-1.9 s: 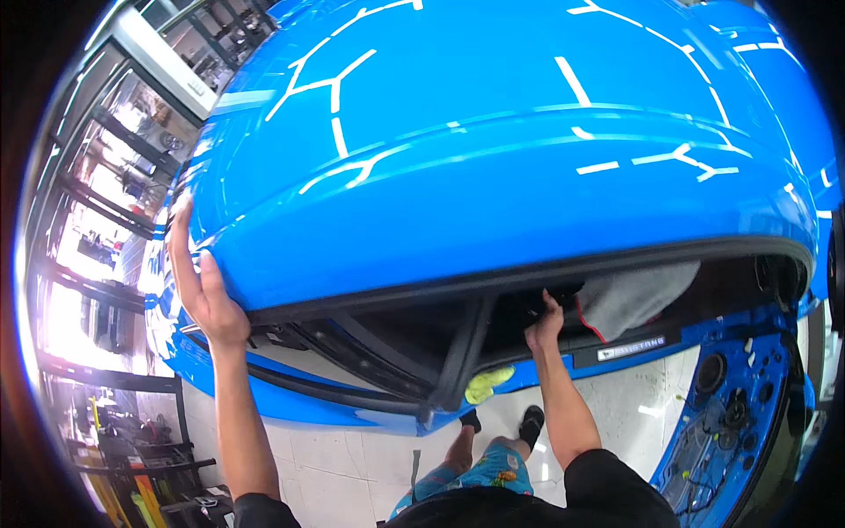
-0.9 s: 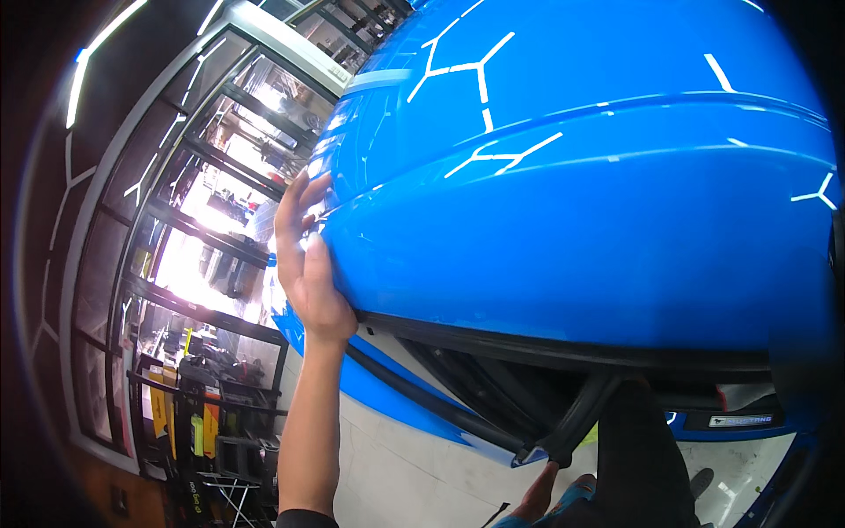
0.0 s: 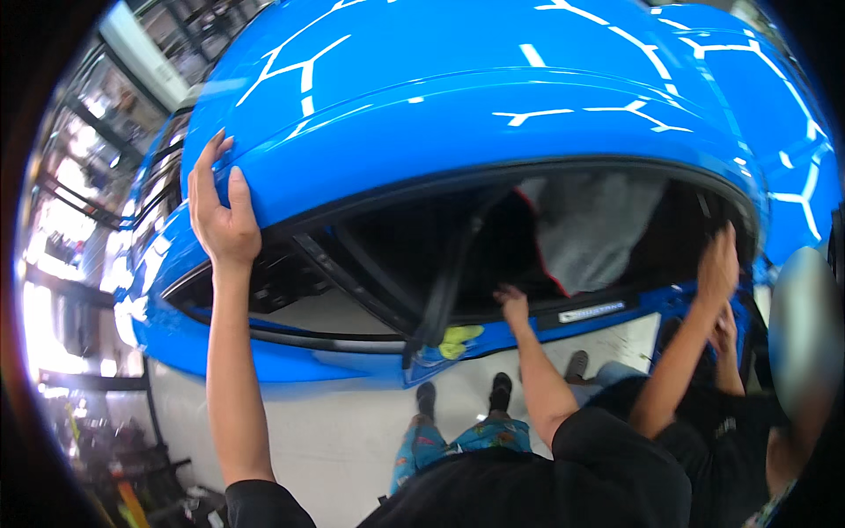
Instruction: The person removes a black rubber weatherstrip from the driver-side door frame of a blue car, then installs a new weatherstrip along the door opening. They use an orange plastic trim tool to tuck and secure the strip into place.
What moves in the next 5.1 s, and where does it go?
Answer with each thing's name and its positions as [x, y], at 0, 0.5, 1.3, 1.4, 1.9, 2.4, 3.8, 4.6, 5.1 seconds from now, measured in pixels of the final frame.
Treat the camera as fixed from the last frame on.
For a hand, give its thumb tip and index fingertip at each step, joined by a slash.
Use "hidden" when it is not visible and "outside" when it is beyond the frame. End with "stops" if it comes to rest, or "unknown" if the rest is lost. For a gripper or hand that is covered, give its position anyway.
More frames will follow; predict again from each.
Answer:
left hand: [232, 167]/[219, 131] [272, 157]/[255, 127] [513, 526]/[505, 518] outside/[523, 521] outside outside [760, 370]/[754, 375] [775, 257]/[773, 259] [772, 244]/[769, 246]
right hand: [499, 294]/[498, 283] [505, 470]/[501, 465] outside outside outside outside [773, 388]/[771, 387] [790, 315]/[786, 317] [789, 226]/[787, 226]

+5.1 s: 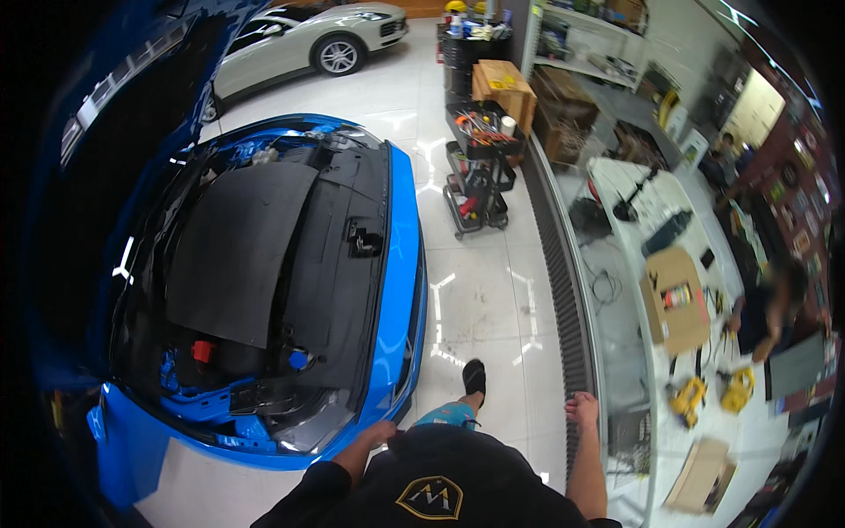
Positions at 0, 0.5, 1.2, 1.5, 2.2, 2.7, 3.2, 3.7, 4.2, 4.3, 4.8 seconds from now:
dark gray rubber mat: [238, 251] [238, 251] [238, 251] [237, 240] [376, 68] [453, 36] [505, 53] [507, 17] [513, 65] [514, 73] [490, 77]
black rolling tool cart: [478, 161] [478, 161] [484, 146] [470, 126] [419, 100] [395, 83] stops
left hand: [401, 431]/[396, 431] [380, 270]/[382, 275] [328, 225]/[329, 237] [270, 247]/[280, 247] [388, 67]/[385, 71] [463, 50]/[464, 56] [485, 48]/[489, 61] [497, 4]/[503, 5] [479, 80]/[477, 85] [479, 86]/[477, 91] [464, 68]/[464, 73]
right hand: [576, 394]/[573, 394] [535, 225]/[532, 228] [509, 163]/[518, 173] [486, 139]/[491, 148] [430, 92]/[430, 105] [527, 49]/[528, 52] [546, 89]/[551, 95] [556, 56]/[563, 58] [543, 91]/[548, 98] [543, 101]/[547, 109] [525, 113]/[522, 120]

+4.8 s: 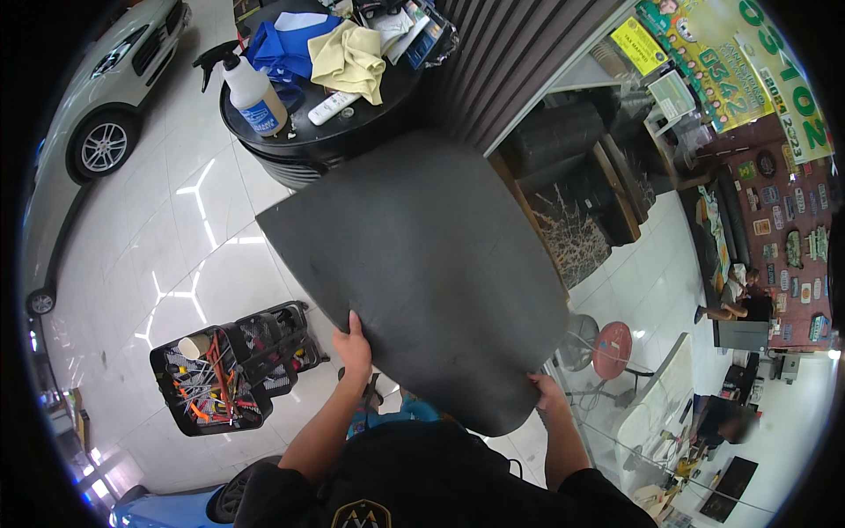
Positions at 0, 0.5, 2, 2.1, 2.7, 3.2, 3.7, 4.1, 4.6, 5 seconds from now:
black rolling tool cart: [231, 370] [231, 370] [126, 422] [122, 426] [102, 422] [96, 430] [83, 445] stops
blue car door with tinted window: hidden hidden outside outside outside outside outside outside [171, 525] [145, 510]
left hand: [352, 312]/[354, 311] [392, 296]/[371, 302] [203, 524]/[201, 519] [202, 526]/[201, 522] [159, 515]/[160, 511] [112, 485]/[113, 481] [110, 493]/[112, 493] [122, 514]/[125, 517] [123, 510]/[127, 514] [103, 485]/[106, 487]
right hand: [526, 373]/[518, 373] [534, 319]/[556, 305] [139, 382]/[144, 381] [131, 388]/[136, 386] [107, 381]/[111, 379] [90, 376]/[91, 370] [64, 376]/[61, 365] [84, 436]/[86, 433] unknown

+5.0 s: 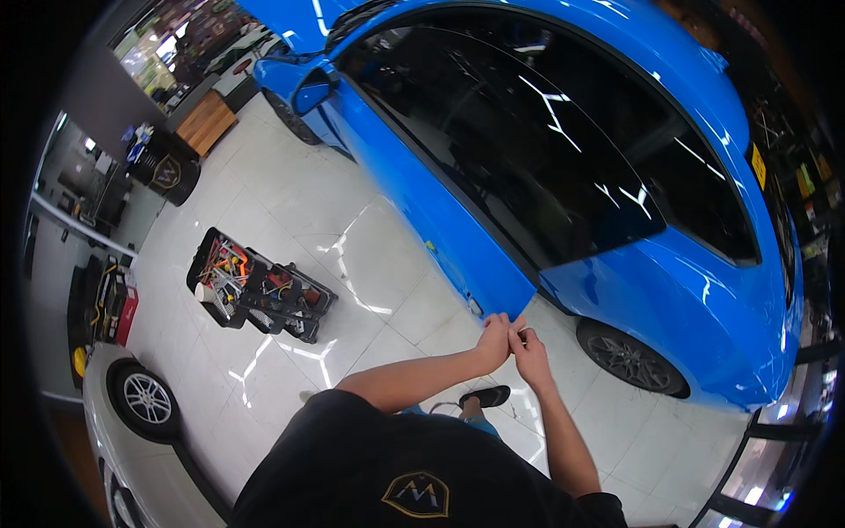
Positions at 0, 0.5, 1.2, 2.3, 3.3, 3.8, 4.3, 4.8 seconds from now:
black rolling tool cart: [251, 286] [251, 286] [231, 285] [242, 275] [235, 263] [233, 269] [231, 270] [216, 187]
blue car door with tinted window: [449, 198] [438, 206] [425, 222] [355, 143] [342, 135] [341, 133] [341, 124] [336, 111]
left hand: [507, 341]/[508, 331] [439, 393]/[452, 382] [246, 317]/[244, 318] [248, 336]/[244, 339] [252, 318]/[252, 325] [256, 324]/[255, 329] [256, 323]/[255, 329] [270, 184]/[272, 189]
right hand: [516, 337]/[520, 340] [480, 330]/[486, 336] [435, 352]/[443, 369] [350, 168]/[359, 182] [340, 151]/[348, 163] [341, 148]/[349, 158] [342, 148]/[350, 159] [339, 148]/[348, 152]

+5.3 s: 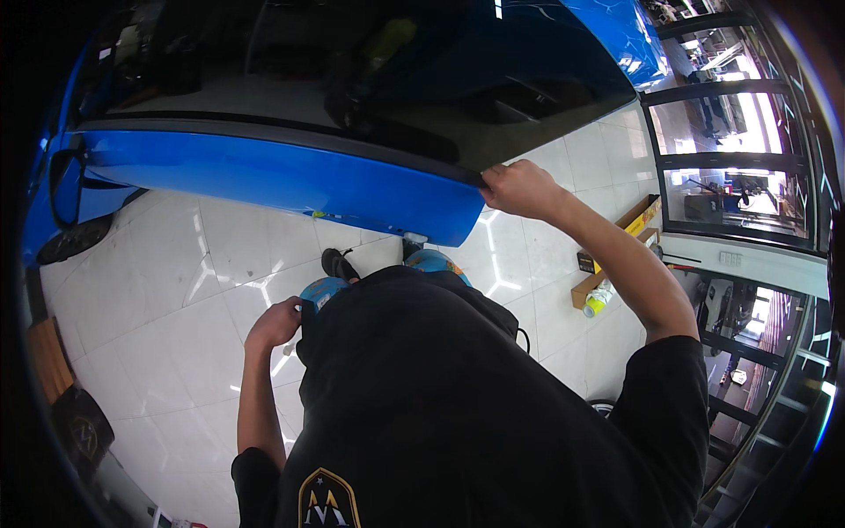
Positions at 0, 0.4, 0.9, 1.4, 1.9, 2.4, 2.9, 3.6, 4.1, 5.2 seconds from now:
black rolling tool cart: [381, 429] [381, 429] [381, 429] [381, 429] [438, 419] [445, 446] [461, 437] [496, 357] [513, 234] [521, 218]
blue car door with tinted window: [297, 145] [296, 147] [263, 145] [328, 147] [335, 186] [231, 288] [219, 375] [219, 375] [219, 375] [180, 388]
left hand: [303, 313]/[302, 304] [294, 304]/[298, 296] [337, 277]/[333, 273] [362, 322]/[353, 328] [435, 362]/[430, 373] [449, 366]/[440, 373] [470, 426]/[459, 431] [462, 395]/[455, 388] [342, 450]/[313, 474] [312, 503]/[311, 504]
right hand: [485, 191]/[495, 183] [484, 192]/[489, 181] [463, 197]/[468, 181] [458, 199]/[473, 211] [433, 235]/[442, 245] [349, 356]/[351, 346] [450, 368]/[444, 345] [483, 272]/[473, 258] [558, 205]/[557, 193] [561, 272]/[561, 272]

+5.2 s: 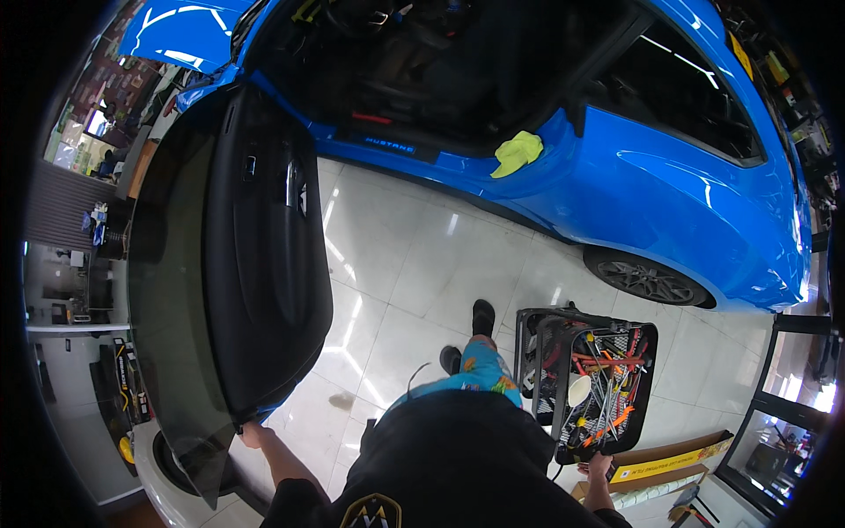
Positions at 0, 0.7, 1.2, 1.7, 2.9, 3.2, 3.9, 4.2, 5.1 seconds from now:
black rolling tool cart: [591, 383] [576, 356] [563, 352] [572, 356] [572, 348] stops
blue car door with tinted window: [238, 271] [230, 233] [236, 202] [236, 202] hidden hidden hidden hidden hidden
left hand: [234, 428]/[233, 429] [259, 384]/[254, 387] [335, 262]/[335, 264] [369, 204]/[364, 212] [579, 105]/[560, 100] [580, 106]/[563, 102] [578, 105]/[563, 104] [578, 103]/[561, 102] [571, 137]/[552, 135]
right hand: [590, 452]/[590, 452] [595, 325]/[600, 330] [559, 331]/[579, 336] [549, 331]/[551, 341] [582, 153]/[578, 154] [585, 153]/[582, 152] [576, 153]/[572, 147] [572, 148]/[560, 141] [569, 144]/[557, 140]

